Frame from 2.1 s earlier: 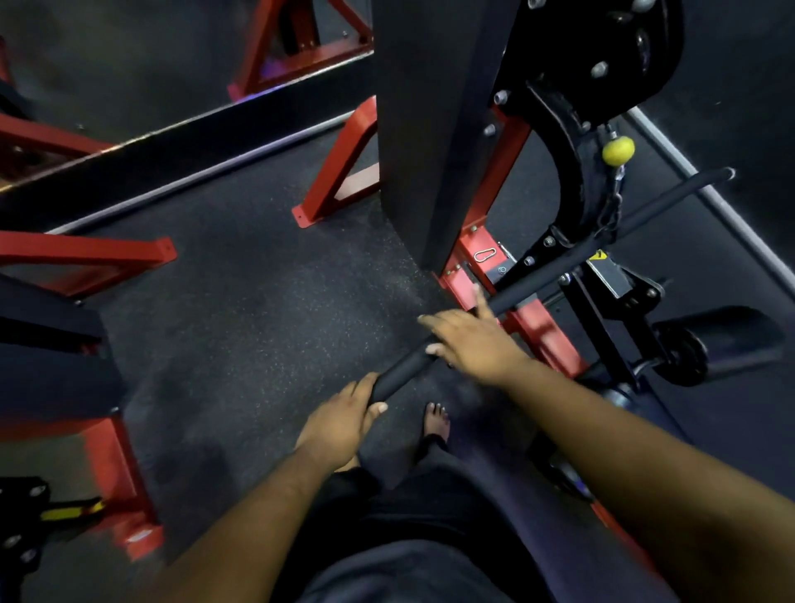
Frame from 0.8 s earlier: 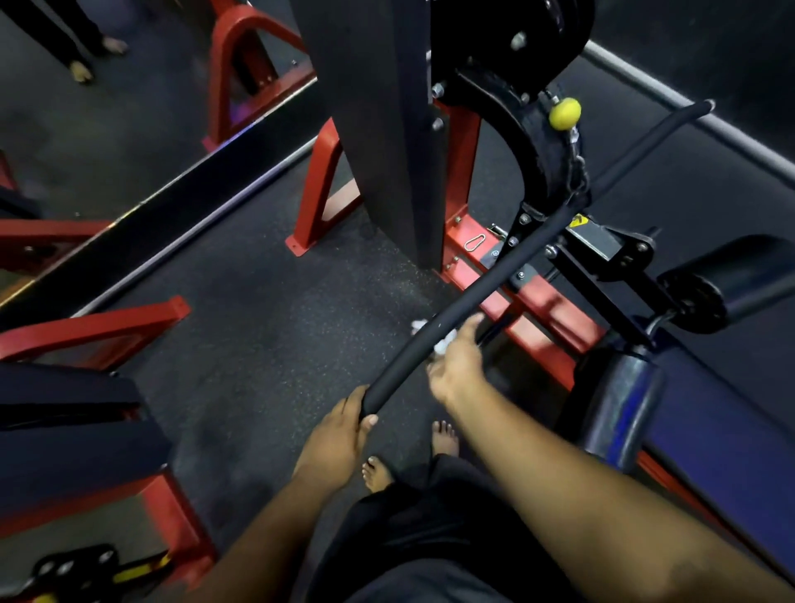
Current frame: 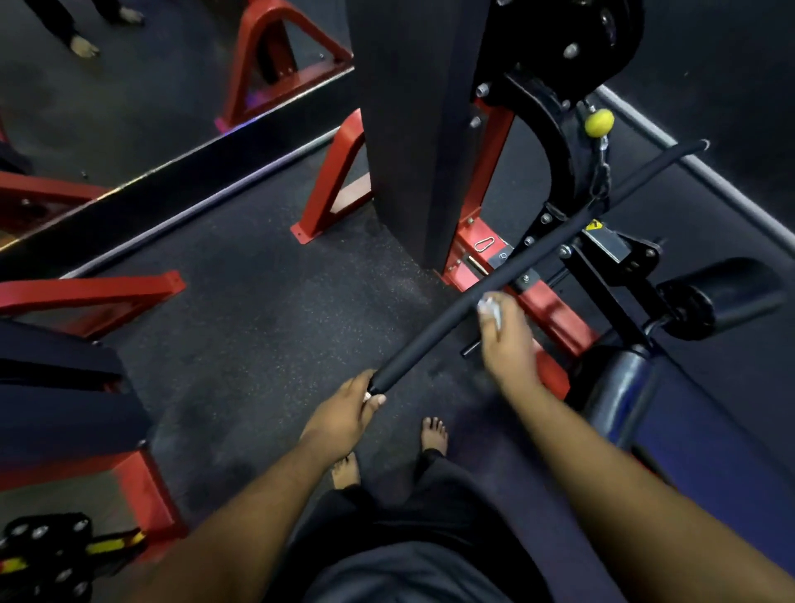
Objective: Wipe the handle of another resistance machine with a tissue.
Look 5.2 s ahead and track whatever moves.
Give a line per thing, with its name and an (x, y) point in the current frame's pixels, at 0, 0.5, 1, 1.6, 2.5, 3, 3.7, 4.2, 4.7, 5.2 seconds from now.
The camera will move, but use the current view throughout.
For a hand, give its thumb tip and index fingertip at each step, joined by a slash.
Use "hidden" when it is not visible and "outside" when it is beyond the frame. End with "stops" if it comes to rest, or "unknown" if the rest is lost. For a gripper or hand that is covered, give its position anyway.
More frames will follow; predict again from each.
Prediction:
white tissue: (491, 311) (408, 336) (387, 356) (388, 377) (407, 381) (425, 347) (410, 382) (452, 300) (461, 341) (471, 388)
left hand: (381, 393)/(376, 373) (378, 400)/(376, 376) (377, 398)/(373, 377) (366, 397)/(368, 359) (374, 399)/(372, 365) (376, 396)/(372, 361) (390, 384)/(390, 359) (392, 380)/(391, 345) (393, 383)/(394, 348) (433, 390)/(439, 352)
right hand: (483, 311)/(480, 306) (418, 367)/(407, 338) (398, 391)/(384, 366) (431, 350)/(375, 357) (421, 338)/(407, 348) (484, 307)/(439, 310) (403, 382)/(400, 379) (515, 291)/(466, 290) (427, 334)/(406, 355) (468, 390)/(477, 386)

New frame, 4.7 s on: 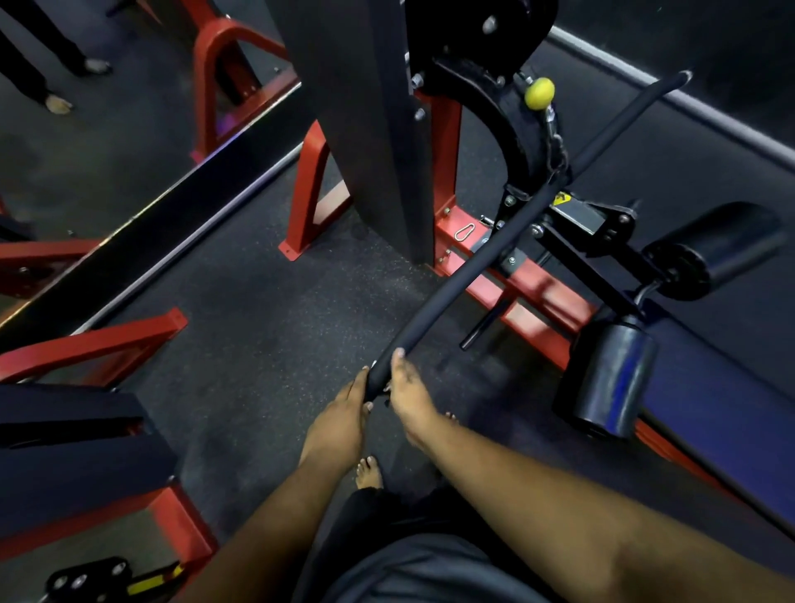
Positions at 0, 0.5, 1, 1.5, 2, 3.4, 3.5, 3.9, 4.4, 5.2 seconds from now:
white tissue: (424, 350) (437, 400) (556, 596) outside outside hidden hidden hidden hidden outside
left hand: (366, 402)/(363, 367) (396, 409)/(399, 367) (524, 578)/(526, 579) outside outside unknown
right hand: (391, 348)/(379, 371) (433, 402)/(443, 396) outside/(570, 595) outside unknown

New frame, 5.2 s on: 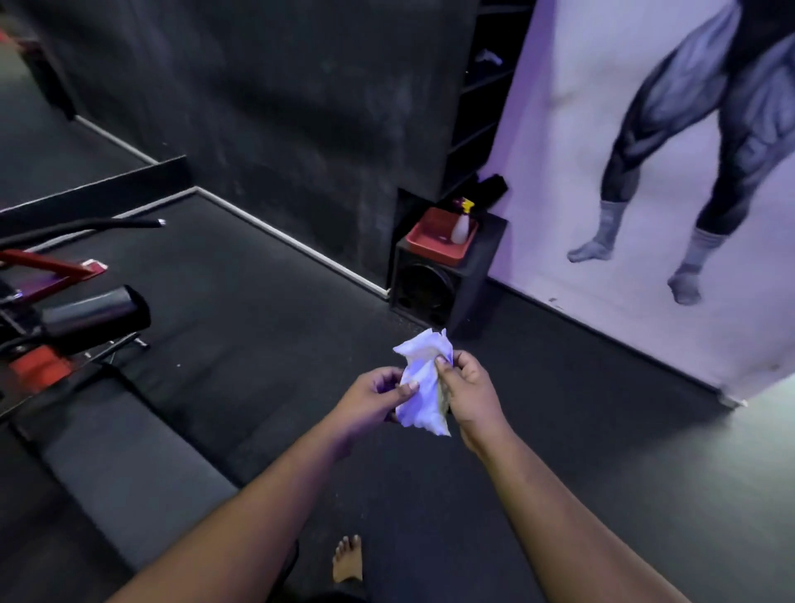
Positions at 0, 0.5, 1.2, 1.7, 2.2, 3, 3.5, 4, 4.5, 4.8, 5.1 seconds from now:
white tissue: (424, 380) (322, 274) (225, 233) (117, 230) (39, 219) outside (13, 239) (48, 232) (152, 222) (117, 216) (146, 207)
left hand: (416, 383)/(417, 385) (304, 278)/(312, 269) (206, 229)/(205, 235) (92, 232)/(90, 230) (3, 251)/outside outside outside (8, 247)/outside (24, 245)/(15, 244) (25, 242)/(16, 247) (28, 238)/(21, 244)
right hand: (438, 360)/(432, 366) (346, 278)/(334, 269) (253, 216)/(233, 204) (115, 223)/(109, 218) (40, 214)/(22, 209) outside (42, 233)/(19, 242) (75, 230)/(47, 230) (157, 225)/(155, 225) (112, 223)/(106, 222) (143, 211)/(142, 214)

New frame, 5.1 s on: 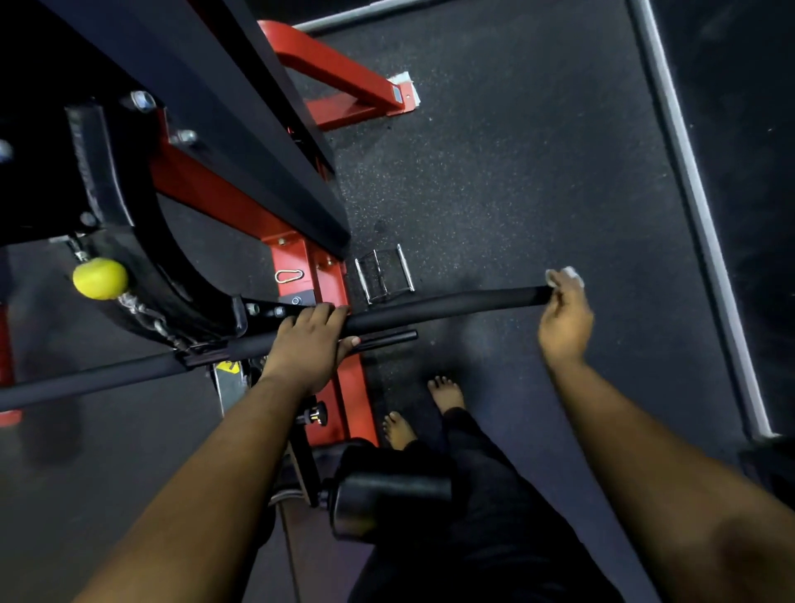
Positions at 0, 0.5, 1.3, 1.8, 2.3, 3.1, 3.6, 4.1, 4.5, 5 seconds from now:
white tissue: (566, 277) (491, 303) (486, 261) (486, 286) (500, 329) (477, 285) (497, 292) (310, 316) (337, 312) (369, 307)
left hand: (353, 336)/(340, 310) (367, 332)/(358, 308) (365, 317)/(353, 298) (366, 334)/(356, 314) (366, 334)/(356, 314) (367, 329)/(355, 311) (324, 340)/(310, 316) (253, 392)/(241, 350) (254, 392)/(234, 351) (273, 386)/(253, 345)
right hand: (555, 295)/(547, 279) (502, 317)/(493, 301) (521, 246)/(487, 254) (538, 279)/(495, 277) (507, 325)/(499, 320) (482, 306)/(462, 289) (471, 296)/(463, 287) (291, 342)/(276, 317) (307, 343)/(300, 326) (350, 349)/(338, 317)

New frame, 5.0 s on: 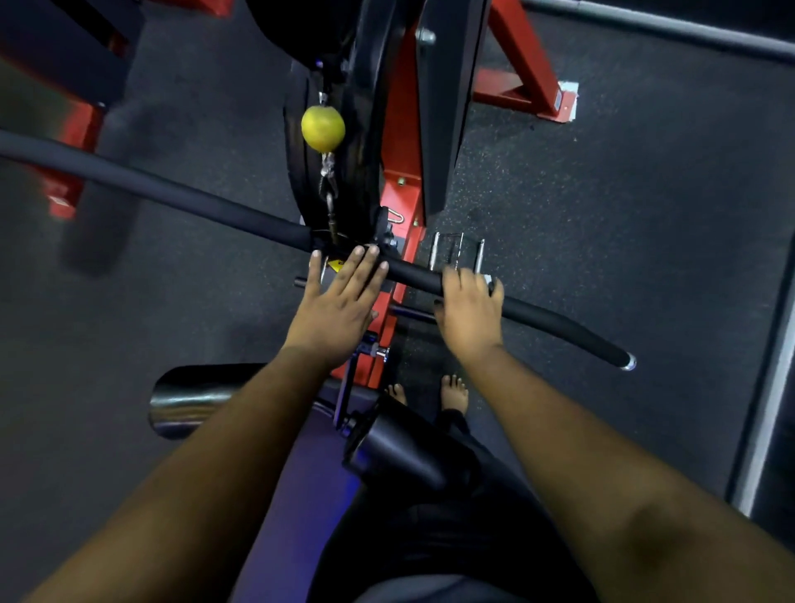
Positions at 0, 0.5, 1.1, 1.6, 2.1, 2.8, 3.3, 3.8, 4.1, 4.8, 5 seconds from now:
white tissue: (486, 281) (525, 305) (568, 331) (580, 336) (591, 340) (613, 354) (512, 318) (365, 285) (377, 308) (336, 498) outside
left hand: (374, 306)/(378, 259) (401, 308)/(409, 256) (425, 318)/(435, 264) (428, 316)/(438, 261) (427, 315)/(438, 261) (425, 319)/(434, 263) (409, 320)/(422, 262) (335, 333)/(327, 272) (317, 371)/(289, 311) (319, 591)/(236, 545) outside
right hand: (446, 309)/(451, 275) (521, 336)/(538, 306) (566, 352)/(571, 326) (564, 344)/(561, 319) (591, 358)/(596, 335) (606, 356)/(603, 346) (494, 319)/(493, 304) (369, 292)/(356, 298) (379, 322)/(379, 333) (335, 500)/(364, 496) outside/(303, 594)

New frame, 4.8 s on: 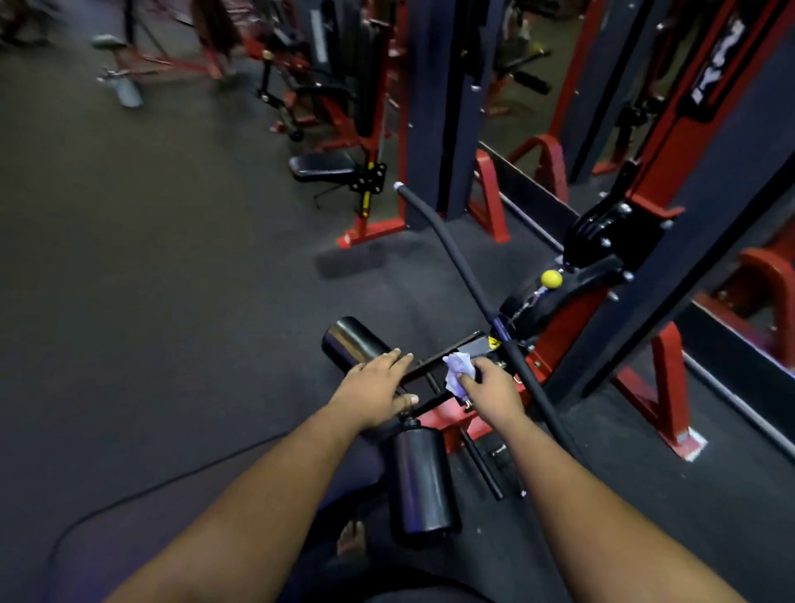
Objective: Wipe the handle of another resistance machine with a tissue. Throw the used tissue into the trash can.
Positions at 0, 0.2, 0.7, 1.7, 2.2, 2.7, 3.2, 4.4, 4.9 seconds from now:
white tissue: (458, 372) (410, 371) (158, 474) outside outside outside hidden hidden hidden
left hand: (415, 396)/(406, 350) (377, 415)/(365, 364) (136, 549)/(108, 479) outside outside outside unknown
right hand: (459, 371)/(466, 385) (413, 377)/(420, 382) (162, 478)/(180, 479) outside outside outside outside unknown

